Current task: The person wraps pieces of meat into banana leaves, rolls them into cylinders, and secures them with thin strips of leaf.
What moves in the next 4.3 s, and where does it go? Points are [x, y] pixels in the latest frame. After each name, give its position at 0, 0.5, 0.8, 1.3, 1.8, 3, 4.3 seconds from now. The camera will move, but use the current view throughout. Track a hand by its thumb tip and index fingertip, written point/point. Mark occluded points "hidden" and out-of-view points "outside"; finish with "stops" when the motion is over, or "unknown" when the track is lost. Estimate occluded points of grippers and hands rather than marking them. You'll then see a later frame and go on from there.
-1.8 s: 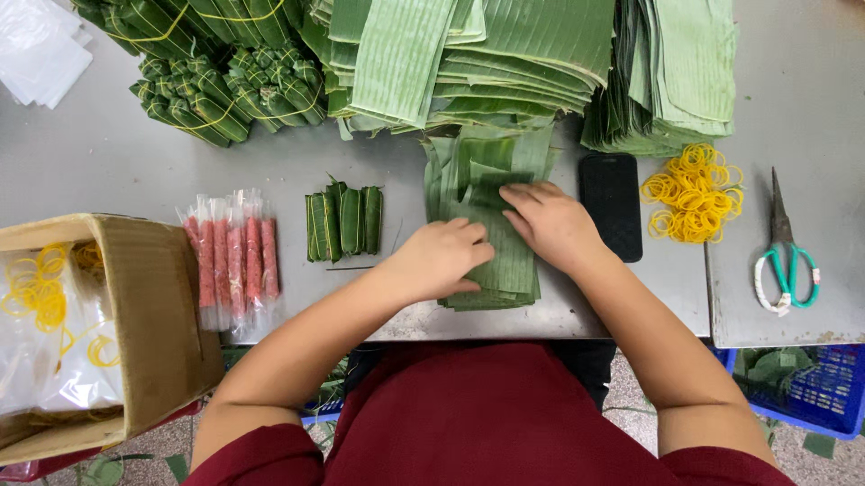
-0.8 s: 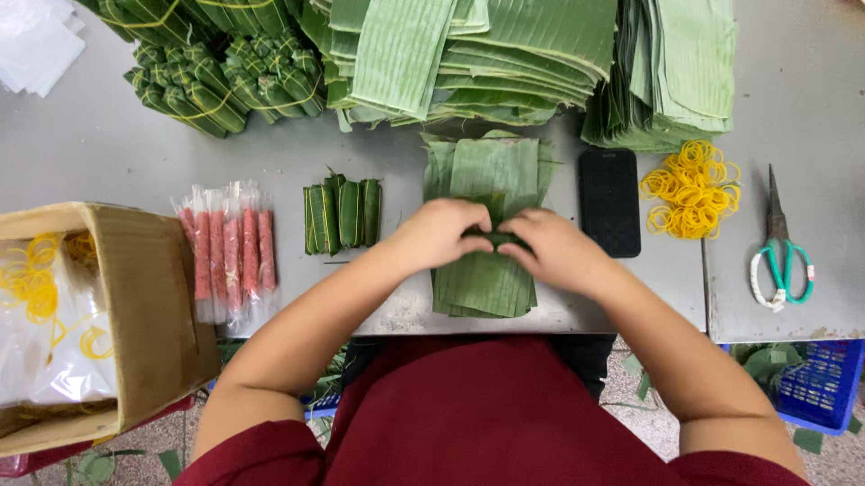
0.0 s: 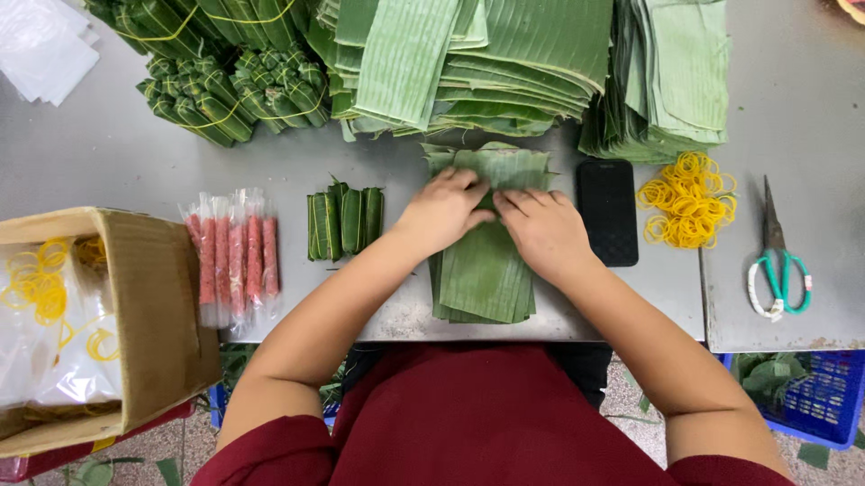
banana leaf roll: [489, 200] [482, 218] [474, 229] [487, 243] [484, 263] [515, 293] [489, 275]
left hand: [484, 215]/[483, 186] [500, 236]/[494, 197] [501, 268]/[501, 241] [498, 279]/[489, 203] [497, 310]/[473, 219] [493, 323]/[525, 259] [487, 333]/[505, 225]
right hand: [503, 221]/[498, 195] [519, 231]/[529, 170] [502, 246]/[495, 208] [489, 310]/[489, 246] [497, 320]/[483, 245] [537, 274]/[517, 267] [522, 260]/[518, 257]

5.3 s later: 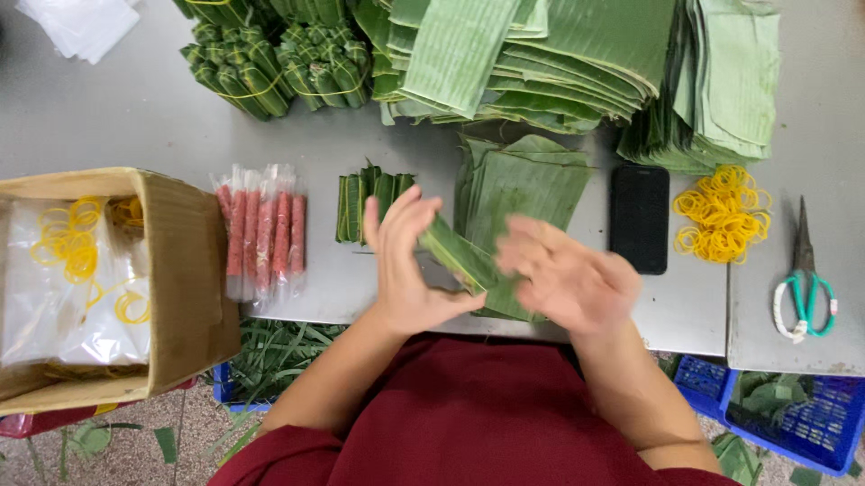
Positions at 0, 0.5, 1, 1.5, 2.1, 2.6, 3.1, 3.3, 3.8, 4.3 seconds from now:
banana leaf roll: [457, 254] [509, 256] [430, 306] [331, 191] [319, 202] stops
banana leaf wrapper: hidden hidden hidden [555, 56] [524, 188] [490, 308] [495, 316] [509, 329] [578, 182] [527, 219]
plastic-wrapped pink meat stick: hidden hidden hidden hidden hidden hidden hidden hidden [256, 212] [370, 217]
left hand: [485, 279]/[426, 206] [512, 302]/[496, 203] [414, 347]/[431, 240] [375, 251]/[377, 203] [479, 266]/[499, 242] [472, 246]/[512, 241] [523, 304]/[526, 291] [517, 336]/[512, 324] [280, 210]/[263, 190] [379, 237]/[371, 211]
right hand: [568, 269]/[514, 251] [517, 300]/[498, 250] [469, 251]/[461, 252] [471, 72]/[471, 38] [568, 240]/[535, 203] [499, 352]/[474, 314] [513, 294]/[519, 274] [523, 286]/[544, 288] [574, 263]/[567, 229] [500, 275]/[503, 237]

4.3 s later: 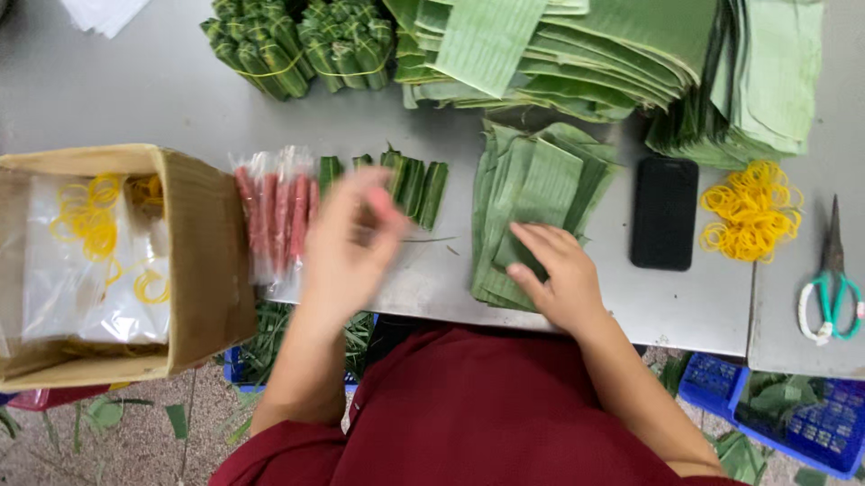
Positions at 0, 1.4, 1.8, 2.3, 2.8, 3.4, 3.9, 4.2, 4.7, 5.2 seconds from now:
banana leaf wrapper: [541, 209] [542, 220] [549, 204] [543, 195] [537, 205] [535, 221] [532, 225] [537, 218] [535, 195] [535, 183]
plastic-wrapped pink meat stick: [383, 205] [537, 246] [538, 226] [539, 201] [531, 213] hidden hidden hidden hidden hidden
left hand: [391, 226]/[384, 199] [526, 255]/[533, 238] [527, 233]/[534, 217] [506, 300]/[520, 275] [503, 301]/[522, 281] [523, 233]/[518, 224] [524, 233]/[526, 217] [522, 230]/[527, 210] [526, 211]/[531, 185] [526, 202]/[528, 173]
right hand: [512, 267]/[516, 228] [547, 262]/[553, 243] [550, 243]/[554, 225] [552, 226]/[556, 204] [546, 235]/[551, 216] [544, 247]/[552, 227] [538, 240]/[541, 221] [538, 237]/[543, 217] [540, 221]/[542, 194] [553, 214]/[548, 187]

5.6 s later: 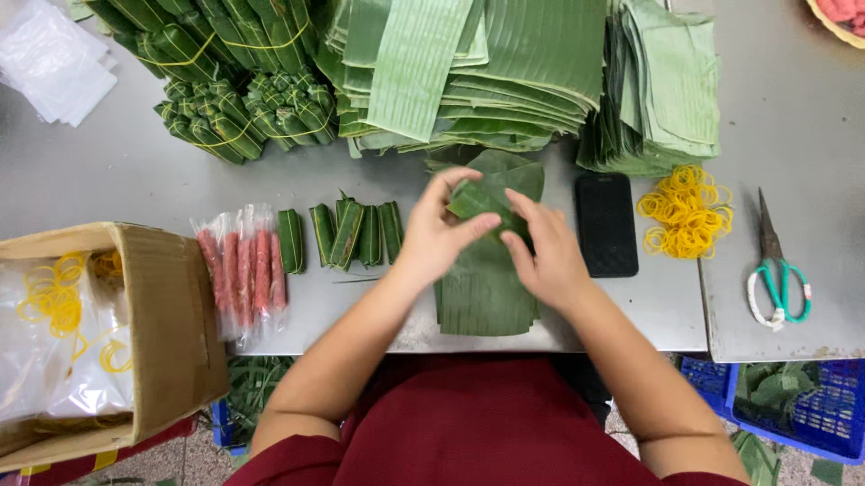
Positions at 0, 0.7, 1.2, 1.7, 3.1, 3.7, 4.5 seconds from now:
banana leaf wrapper: [484, 208] [488, 288] [477, 295] [485, 311] [497, 282] [464, 276] [434, 277]
yellow rubber band: hidden hidden hidden hidden [713, 215] [483, 258] [496, 243]
left hand: [492, 223]/[485, 188] [477, 337]/[478, 228] [475, 331]/[493, 253] [474, 310]/[513, 298] [499, 337]/[500, 239] [467, 323]/[463, 226] [478, 310]/[402, 245]
right hand: [503, 233]/[511, 190] [498, 334]/[491, 260] [476, 341]/[471, 294] [473, 319]/[474, 297] [705, 211]/[709, 208] [497, 285]/[487, 287] [505, 267]/[481, 224]

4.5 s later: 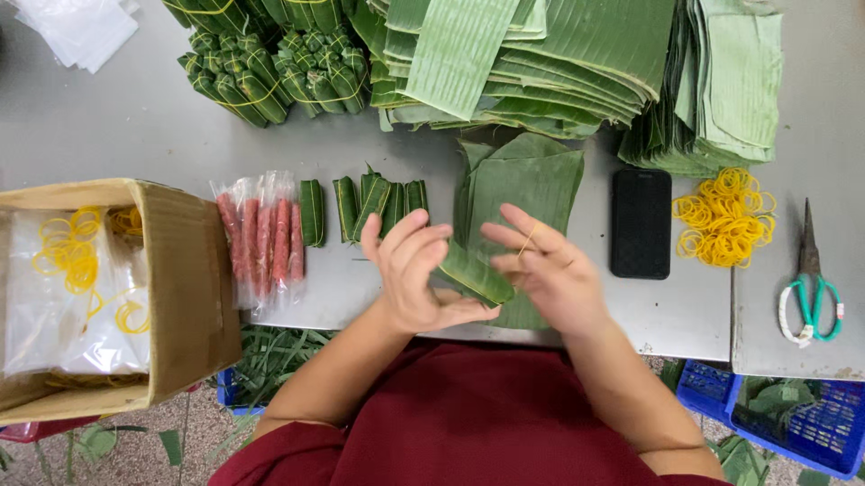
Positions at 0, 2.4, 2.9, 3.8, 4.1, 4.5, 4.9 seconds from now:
banana leaf wrapper: [473, 273] [328, 222] stops
pale banana leaf strip: [458, 51] [403, 173] [408, 183] [415, 197] [497, 252] [501, 298] [509, 300]
dark green banana leaf strip: hidden hidden [412, 119] [546, 47] [548, 71] stops
left hand: [506, 308]/[438, 236] [386, 183]/[451, 166] [468, 226]/[487, 205] [430, 243]/[448, 210] [489, 279]/[501, 256] [520, 271]/[527, 260] [515, 298]/[509, 288]
right hand: [536, 266]/[512, 219] [513, 92]/[508, 76] [508, 216]/[514, 179] [566, 1]/outside [515, 243]/[501, 208] [518, 316]/[519, 281] [524, 274]/[519, 256]

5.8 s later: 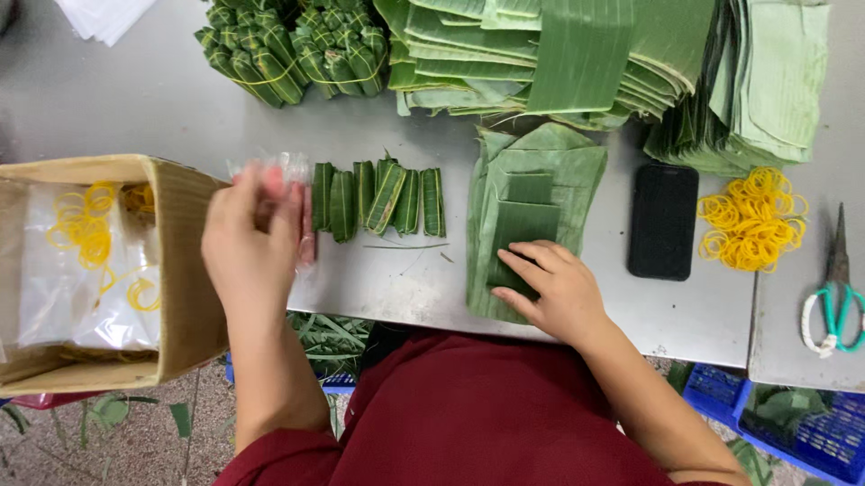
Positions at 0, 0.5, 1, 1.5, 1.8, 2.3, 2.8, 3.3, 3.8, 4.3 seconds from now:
pale banana leaf strip: [524, 236] [527, 231] [526, 231] [523, 225] [521, 236] [518, 207] [517, 264] [525, 247] [530, 230] [527, 215]
plastic-wrapped pink meat stick: [273, 186] [516, 247] [521, 251] hidden hidden hidden hidden hidden hidden hidden
left hand: [299, 205]/[272, 180] [493, 234]/[503, 232] [511, 248]/[496, 245] [519, 247]/[518, 236] [511, 259]/[509, 242] [513, 219]/[505, 211] [503, 313]/[506, 298] [517, 259]/[517, 243] [515, 243]/[517, 227] [518, 225]/[520, 204]
right hand: [504, 287]/[504, 249] [555, 262]/[543, 272] [540, 257]/[551, 255] [529, 257]/[532, 242] [529, 262]/[534, 242] [525, 230]/[528, 214] [530, 286]/[528, 261] [527, 277]/[530, 254] [533, 254]/[537, 232] [537, 230]/[539, 206]

